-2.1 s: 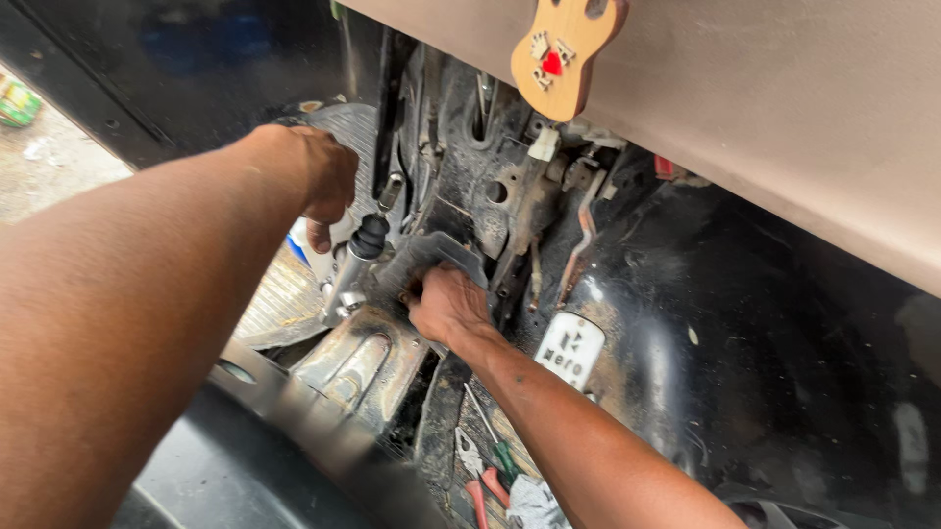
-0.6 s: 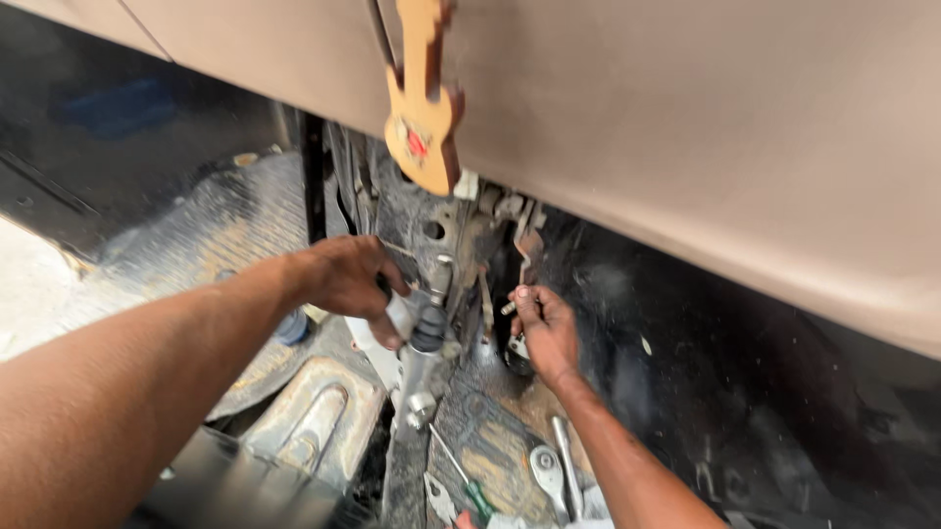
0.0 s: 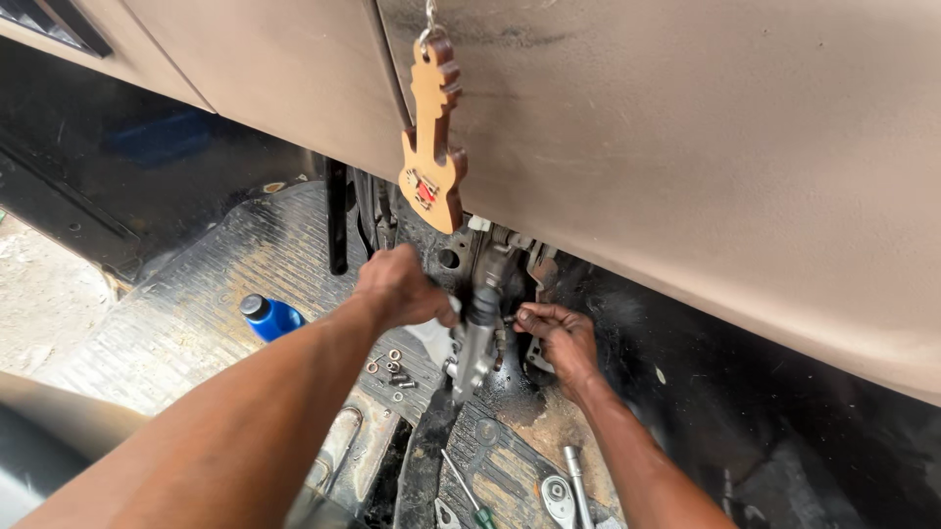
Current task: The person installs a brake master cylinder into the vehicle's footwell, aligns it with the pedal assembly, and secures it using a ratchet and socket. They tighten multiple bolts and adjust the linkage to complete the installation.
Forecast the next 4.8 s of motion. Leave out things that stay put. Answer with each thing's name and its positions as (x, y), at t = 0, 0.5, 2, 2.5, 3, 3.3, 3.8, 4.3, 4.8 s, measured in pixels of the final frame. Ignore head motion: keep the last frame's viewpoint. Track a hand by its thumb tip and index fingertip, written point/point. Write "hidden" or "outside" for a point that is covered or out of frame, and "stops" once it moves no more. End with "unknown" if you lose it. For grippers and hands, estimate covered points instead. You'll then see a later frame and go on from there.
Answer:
pedal with white Hero pad: (543, 357) (529, 377) (526, 379) (523, 384) (525, 380) stops
left hand: (455, 320)/(410, 280) (453, 311)/(414, 295) (438, 311)/(399, 291) (442, 318)/(392, 273) stops
right hand: (522, 315)/(520, 311) (498, 327)/(495, 315) (486, 323)/(486, 301) (489, 300)/(494, 332) (489, 312)/(493, 314) (488, 301)/(485, 313) (495, 315)/(486, 319) (496, 320)/(501, 311) (498, 316)/(498, 323)

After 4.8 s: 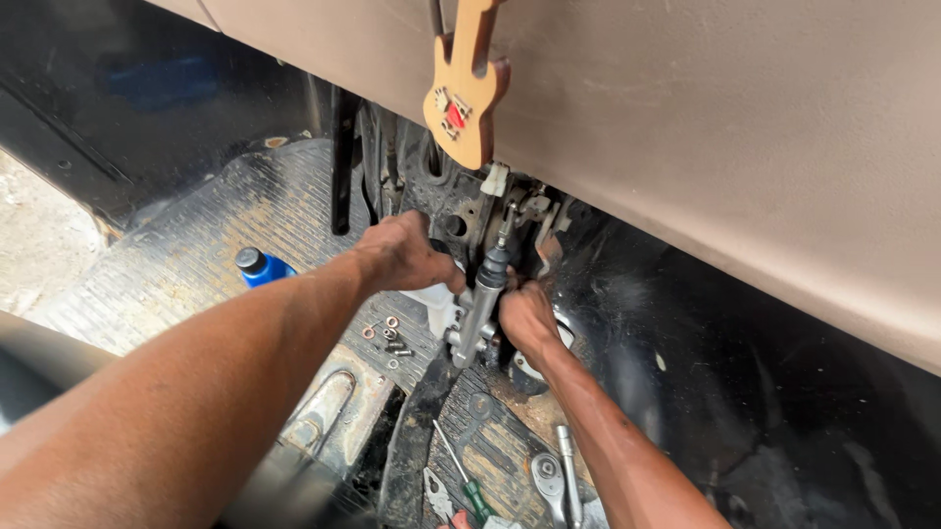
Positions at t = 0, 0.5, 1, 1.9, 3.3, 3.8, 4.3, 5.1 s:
pedal with white Hero pad: (538, 356) (542, 351) (542, 354) (541, 355) (538, 359) (528, 387) stops
left hand: (459, 286)/(416, 241) (461, 289)/(418, 244) (463, 288)/(421, 242) (464, 289)/(414, 242) (468, 285)/(407, 234) (458, 303)/(418, 236) (456, 292)/(440, 291) (450, 298)/(439, 291)
right hand: (514, 291)/(513, 298) (516, 301)/(506, 306) (516, 298)/(504, 299) (509, 291)/(499, 294) (509, 269)/(507, 307) (612, 380)/(605, 358) (522, 334)/(510, 316) (508, 320)/(500, 313)

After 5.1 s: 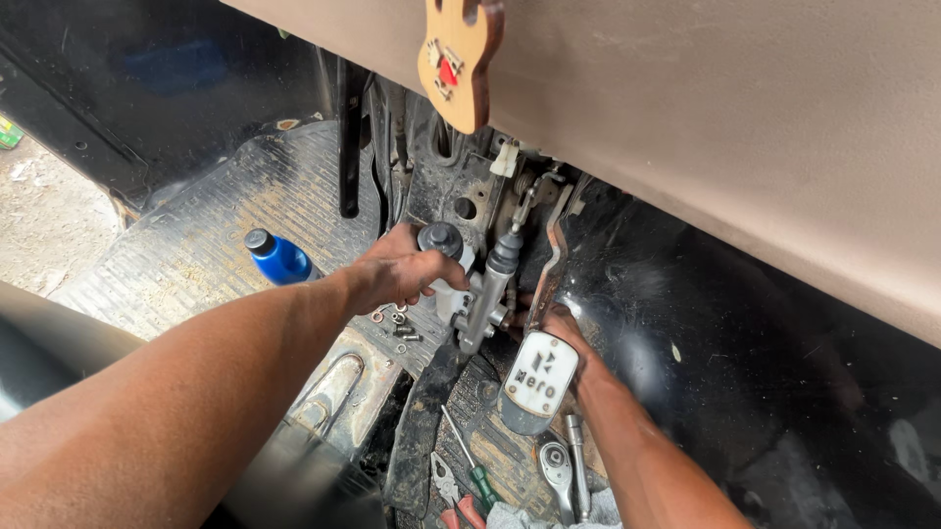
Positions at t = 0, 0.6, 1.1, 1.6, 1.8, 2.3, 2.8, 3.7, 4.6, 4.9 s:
left hand: (461, 285)/(450, 279) (460, 287)/(444, 271) (462, 288)/(436, 264) (462, 289)/(437, 269) (461, 290)/(447, 280) (454, 289)/(413, 258) (485, 308)/(440, 247) (470, 303)/(437, 263) stops
right hand: (519, 310)/(512, 303) (516, 323)/(511, 315) (510, 330)/(507, 329) (512, 322)/(508, 326) (509, 322)/(506, 325) (506, 323)/(506, 326) (511, 328)/(524, 329) (510, 324)/(508, 319) (518, 321)/(514, 307) (585, 427)/(605, 417)

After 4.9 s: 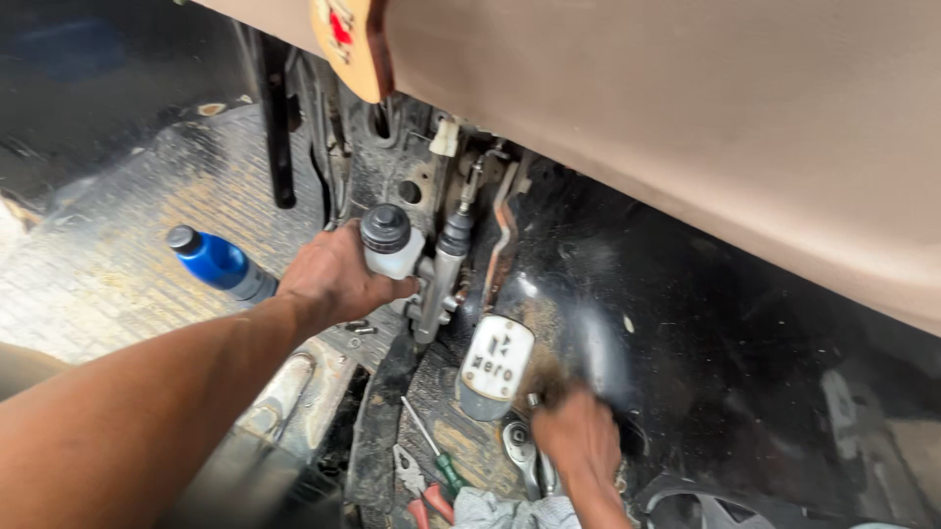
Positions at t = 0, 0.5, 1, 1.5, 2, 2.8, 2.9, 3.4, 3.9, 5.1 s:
chrome socket with extension bar: (541, 433) (535, 430) (540, 408) (480, 339) (523, 348) (518, 274) (520, 273) (513, 277) (513, 277) (507, 273)
pedal with white Hero pad: (497, 359) (497, 359) (502, 362) (511, 335) (499, 356) stops
left hand: (415, 286)/(381, 248) (420, 415)/(372, 405) (484, 399)/(440, 381) (467, 389)/(440, 373) (449, 347)/(421, 353) (436, 394)/(424, 376) (435, 395)/(425, 379) (412, 382)/(409, 365) (431, 309)/(404, 313) (414, 290)/(399, 305)
right hand: (544, 406)/(565, 394) (531, 443)/(543, 437) (543, 417)/(554, 422) (498, 338)/(483, 360) (540, 331)/(512, 343) (524, 294)/(517, 273) (527, 290)/(521, 271) (527, 266)/(525, 285) (532, 274)/(523, 288) (525, 277)/(523, 278)

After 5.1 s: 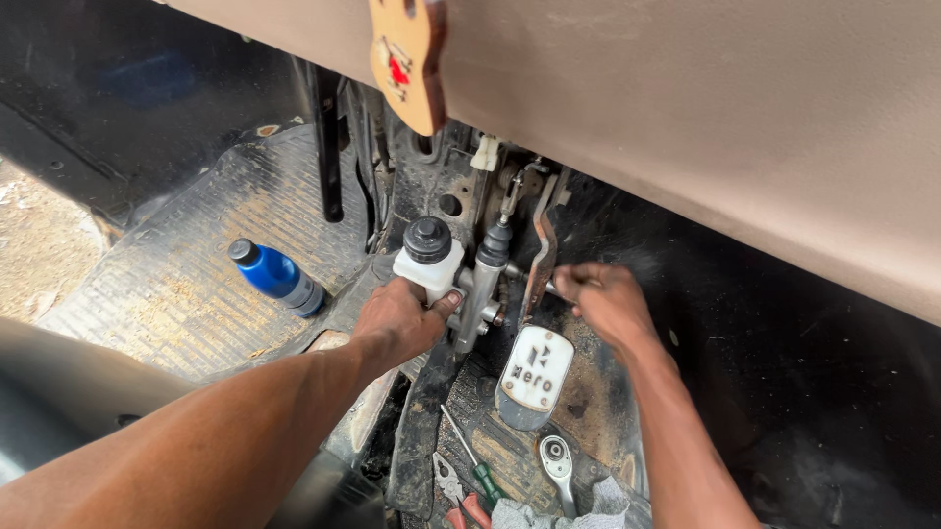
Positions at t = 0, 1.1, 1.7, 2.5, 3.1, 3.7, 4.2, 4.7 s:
chrome socket with extension bar: (545, 285) (553, 291) (548, 285) (551, 287) (557, 286) (567, 303) (531, 328) (542, 320)
left hand: (456, 301)/(440, 316) (461, 302)/(438, 313) (463, 294)/(436, 290) (460, 295)/(441, 312) (462, 293)/(444, 305) (459, 292)/(438, 298) (462, 295)/(446, 313) (459, 295)/(446, 310)
right hand: (565, 289)/(562, 290) (561, 297)/(561, 290) (565, 285)/(556, 298) (559, 290)/(558, 281) (568, 293)/(566, 292) (591, 308)/(592, 315) (543, 346)/(537, 341) (561, 336)/(550, 328)

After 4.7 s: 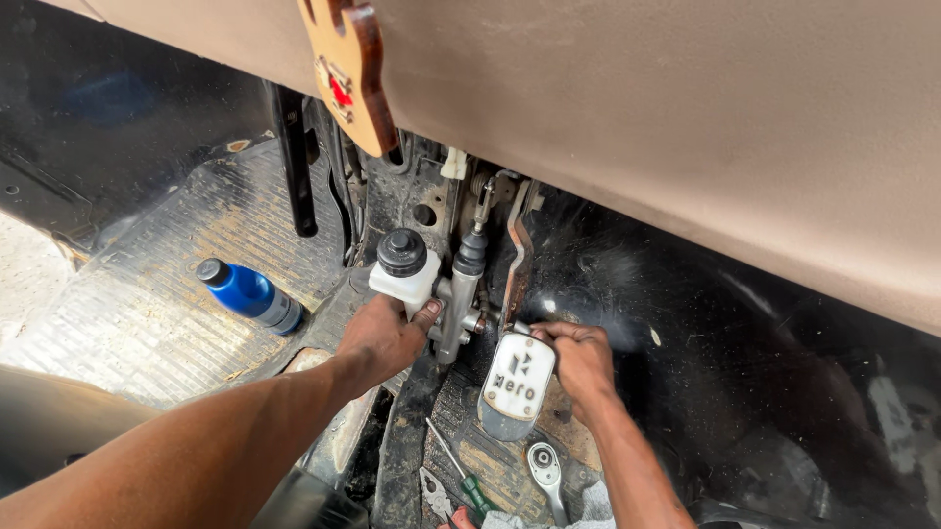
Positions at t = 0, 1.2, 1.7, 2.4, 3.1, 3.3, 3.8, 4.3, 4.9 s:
left hand: (437, 308)/(426, 324) (434, 308)/(413, 331) (438, 312)/(417, 335) (401, 367)/(415, 347) (371, 398)/(420, 366) (376, 399)/(412, 373) (403, 388)/(408, 377) (413, 373)/(441, 349) (452, 378)/(480, 341)

